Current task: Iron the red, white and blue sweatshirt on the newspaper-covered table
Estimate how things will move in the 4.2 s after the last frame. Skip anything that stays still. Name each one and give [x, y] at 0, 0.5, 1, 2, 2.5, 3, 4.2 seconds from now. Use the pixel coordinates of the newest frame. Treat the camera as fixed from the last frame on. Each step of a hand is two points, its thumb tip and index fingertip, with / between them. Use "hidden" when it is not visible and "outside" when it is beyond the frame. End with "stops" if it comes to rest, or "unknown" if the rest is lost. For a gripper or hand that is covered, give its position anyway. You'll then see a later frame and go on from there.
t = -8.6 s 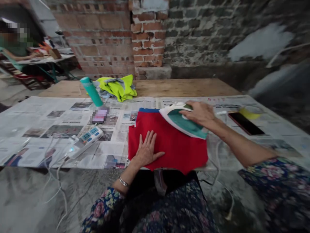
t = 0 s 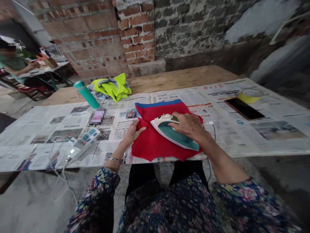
teal and white steam iron: [174, 132] [174, 133] [175, 133] [171, 139] [170, 137] [170, 136] [152, 124]
left hand: [142, 127]/[139, 121] [143, 123]/[141, 120] [126, 120]/[125, 121] [130, 117]/[129, 116] [132, 120]/[127, 121] [142, 99]/[142, 96] [178, 155]/[176, 142]
right hand: [169, 123]/[170, 118] [170, 123]/[170, 119] [170, 124]/[171, 119] [168, 130]/[165, 124] [167, 129]/[165, 124] [169, 130]/[167, 124] [147, 117]/[146, 113]

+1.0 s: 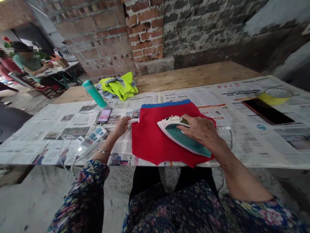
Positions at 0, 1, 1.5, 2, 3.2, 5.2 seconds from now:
teal and white steam iron: [183, 135] [178, 141] [178, 139] [177, 138] [159, 125] [135, 128]
left hand: [132, 120]/[130, 120] [136, 117]/[135, 116] [137, 119]/[133, 121] [149, 98]/[148, 95] [186, 158]/[184, 144] [199, 164]/[190, 146]
right hand: [179, 125]/[179, 120] [175, 132]/[173, 125] [174, 131]/[173, 125] [177, 132]/[174, 125] [153, 117]/[152, 113] [128, 122]/[129, 117]

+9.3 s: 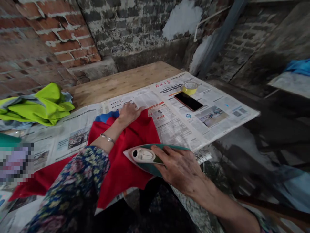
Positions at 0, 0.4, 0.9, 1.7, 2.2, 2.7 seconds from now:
teal and white steam iron: [155, 160] [156, 160] [155, 159] [188, 125] [165, 136] [187, 123]
left hand: [138, 111]/[135, 109] [166, 94]/[167, 95] [151, 101]/[153, 99] [139, 173]/[141, 173] [138, 157]/[138, 148] [138, 161]/[138, 147]
right hand: [156, 162]/[149, 150] [159, 165]/[151, 151] [156, 163]/[150, 150] [183, 115]/[186, 105] [162, 129]/[161, 117] [181, 114]/[184, 105]

